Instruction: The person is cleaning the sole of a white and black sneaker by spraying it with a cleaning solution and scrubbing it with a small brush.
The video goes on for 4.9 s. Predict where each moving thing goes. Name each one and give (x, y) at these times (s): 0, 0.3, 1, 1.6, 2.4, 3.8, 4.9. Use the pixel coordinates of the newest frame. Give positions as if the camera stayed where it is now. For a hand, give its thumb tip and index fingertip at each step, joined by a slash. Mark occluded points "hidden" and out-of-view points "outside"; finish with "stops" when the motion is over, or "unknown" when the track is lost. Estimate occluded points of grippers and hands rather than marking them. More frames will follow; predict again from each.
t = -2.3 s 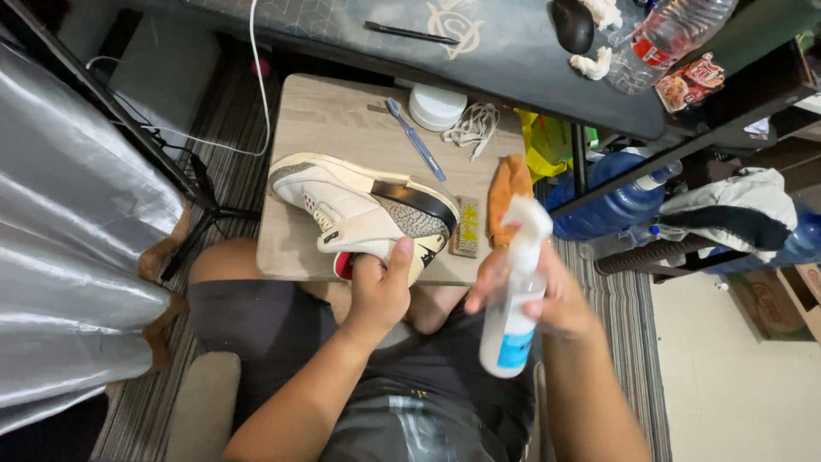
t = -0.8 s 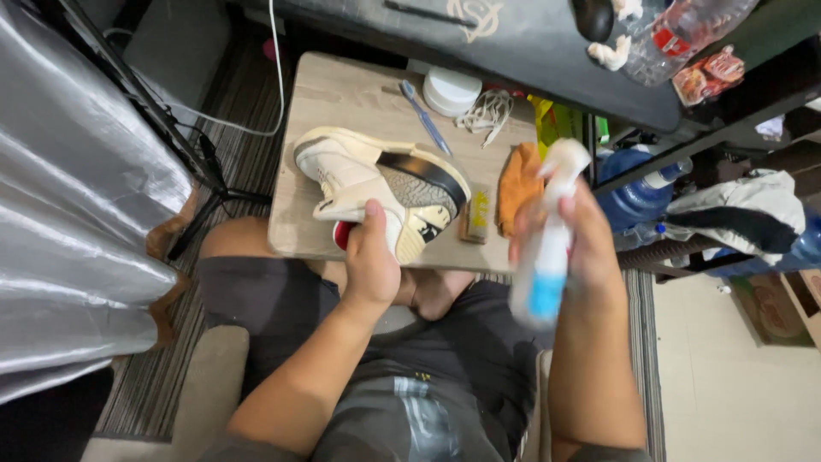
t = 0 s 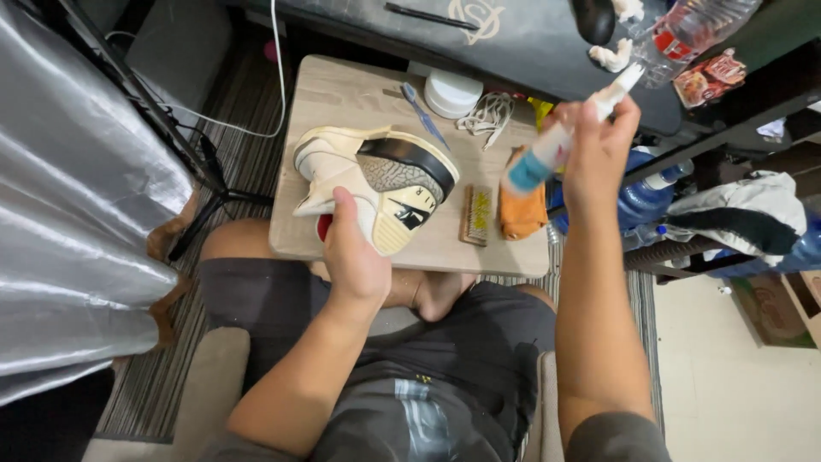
white and black sneaker: (376, 187) (377, 187) (378, 182) (376, 177) (372, 177) (357, 196) (348, 221)
spray bottle with blue label: (564, 137) (528, 120) stops
small wooden brush: (476, 214) (476, 214) (476, 214) (474, 213) (444, 204) (457, 197) (474, 213)
left hand: (336, 178)/(357, 170) (335, 181)/(358, 168) (341, 179)/(359, 167) (347, 171)/(371, 164) (357, 186)/(383, 184) (370, 210)/(407, 221) (385, 262)/(384, 237)
right hand: (590, 105)/(607, 90) (540, 92)/(572, 85) (507, 129)/(552, 112) (469, 229)/(505, 203) (432, 229)/(451, 198) (443, 221)/(449, 192) (455, 236)/(462, 215)

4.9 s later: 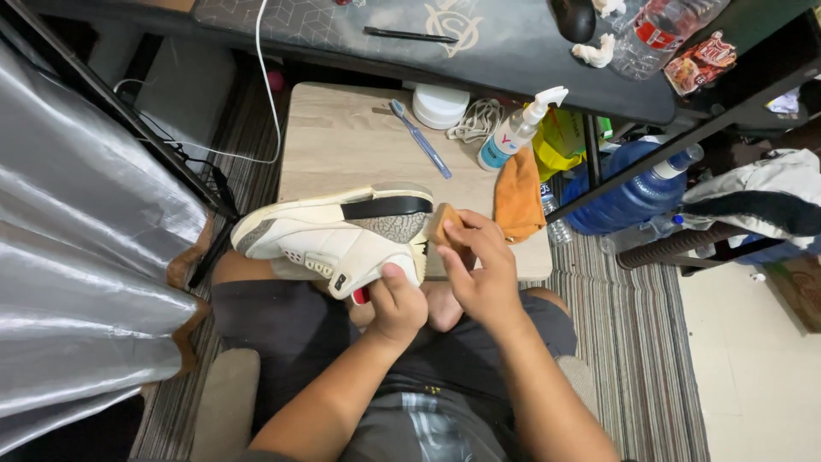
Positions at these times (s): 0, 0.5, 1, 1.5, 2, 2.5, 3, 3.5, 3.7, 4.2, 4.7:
white and black sneaker: (341, 239) (357, 233) (385, 238) (389, 235) (390, 232) (402, 235) (404, 232) (398, 232) (397, 231) (400, 227) (394, 225)
small wooden brush: (444, 226) (444, 256) (478, 249) (423, 311) (419, 312) (434, 292) (442, 292) (444, 288) (436, 273) (429, 256) (430, 267)
left hand: (379, 276)/(379, 251) (368, 270)/(385, 242) (351, 244)/(361, 204) (315, 250)/(363, 201) (313, 252)/(359, 195) (332, 262)/(365, 206) (357, 262)/(393, 223) (347, 260)/(376, 220) (361, 264)/(405, 223) (371, 234)/(407, 223) (347, 231)/(368, 210)
right hand: (443, 246)/(448, 225) (430, 283)/(435, 262) (460, 270)/(469, 248) (429, 320)/(431, 303) (452, 311)/(447, 296) (452, 276)/(446, 279) (447, 309)/(447, 288) (435, 309)/(448, 287) (422, 301)/(432, 272) (417, 282)/(426, 255) (431, 298)/(442, 269)

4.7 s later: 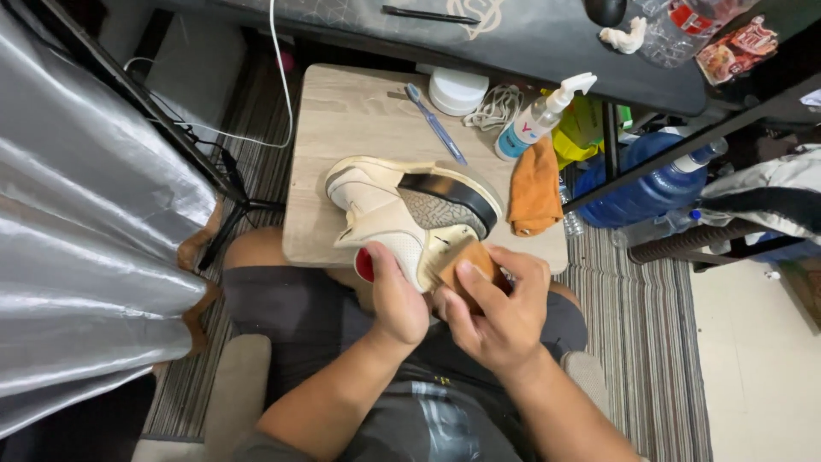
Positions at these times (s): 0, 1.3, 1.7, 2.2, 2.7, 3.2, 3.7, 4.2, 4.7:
small wooden brush: (464, 267) (457, 235) (458, 227) (458, 240) (446, 242) (477, 243) (470, 249) (452, 274) (452, 275)
left hand: (362, 222)/(383, 201) (392, 250)/(438, 218) (404, 241)/(469, 222) (373, 229)/(413, 194) (366, 225)/(402, 192) (386, 211)/(408, 184) (374, 202)/(397, 179) (352, 211)/(387, 177) (353, 213)/(381, 175)
right hand: (448, 293)/(460, 265) (444, 255)/(457, 222) (446, 242)/(457, 218) (449, 263)/(462, 225) (436, 261)/(452, 221) (458, 260)/(485, 218) (455, 265)/(472, 231) (431, 287)/(452, 264) (431, 287)/(461, 262)

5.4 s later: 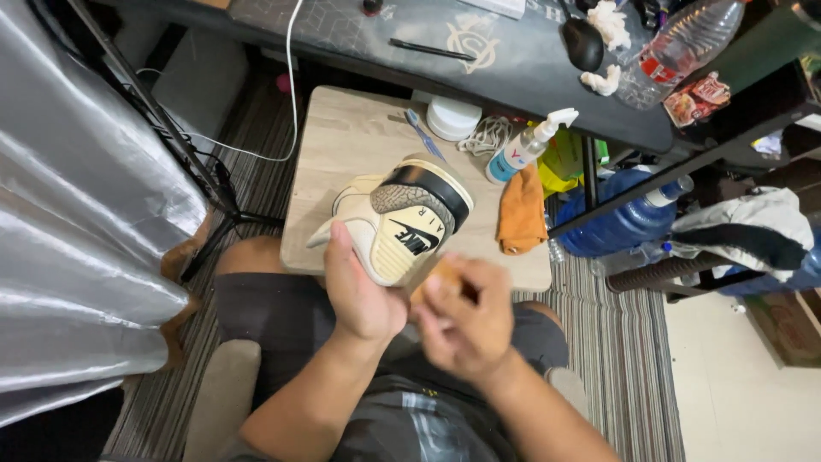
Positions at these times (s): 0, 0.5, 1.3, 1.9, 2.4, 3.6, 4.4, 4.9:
small wooden brush: (437, 285) (455, 253) (435, 280) (414, 255) (424, 233) (435, 279) (434, 241) (433, 248)
left hand: (331, 223)/(376, 175) (351, 237)/(381, 190) (341, 235)/(374, 198) (352, 234)/(432, 211) (381, 251)/(463, 221) (357, 232)/(440, 202) (373, 226)/(450, 208) (365, 226)/(446, 204)
right hand: (423, 309)/(433, 283) (448, 278)/(450, 252) (418, 307)/(425, 276) (405, 274)/(413, 231) (431, 256)/(429, 201) (421, 299)/(443, 254) (430, 263)/(444, 208) (431, 271)/(447, 218)

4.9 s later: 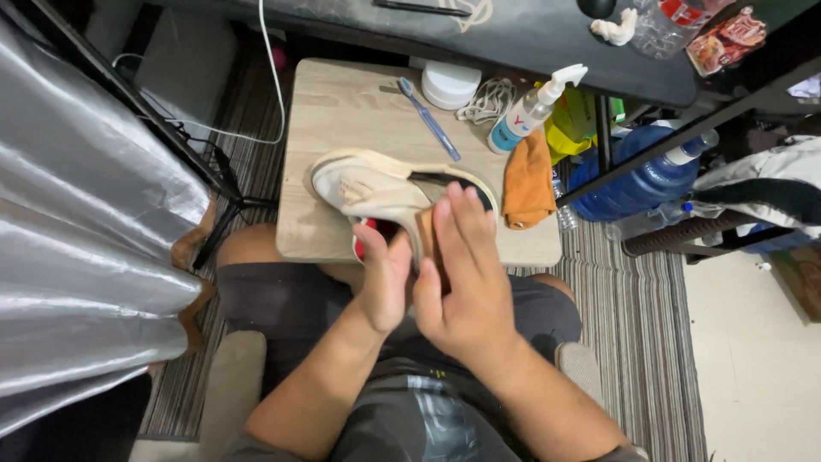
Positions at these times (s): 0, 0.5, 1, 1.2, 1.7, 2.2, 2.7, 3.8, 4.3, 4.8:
white and black sneaker: (393, 199) (398, 203) (401, 205) (412, 211) (414, 214) (415, 202) (404, 202) (410, 209) stops
small wooden brush: (428, 236) (435, 253) (436, 271) (465, 221) (480, 230) (461, 255) (439, 241) (478, 243) (459, 269) (461, 275)
left hand: (352, 217)/(443, 185) (354, 220)/(441, 183) (350, 229)/(452, 204) (376, 219)/(463, 189) (382, 212)/(468, 204) (390, 205)/(445, 190) (396, 233)/(432, 194) (360, 229)/(379, 177) (311, 232)/(374, 182) (318, 226)/(380, 178)
right hand: (427, 261)/(441, 203) (426, 275)/(443, 223) (427, 294)/(447, 255) (460, 244)/(479, 184) (472, 242)/(491, 194) (449, 268)/(468, 226) (433, 257)/(437, 213) (462, 269)/(462, 245) (446, 286)/(445, 273) (449, 295)/(455, 276)

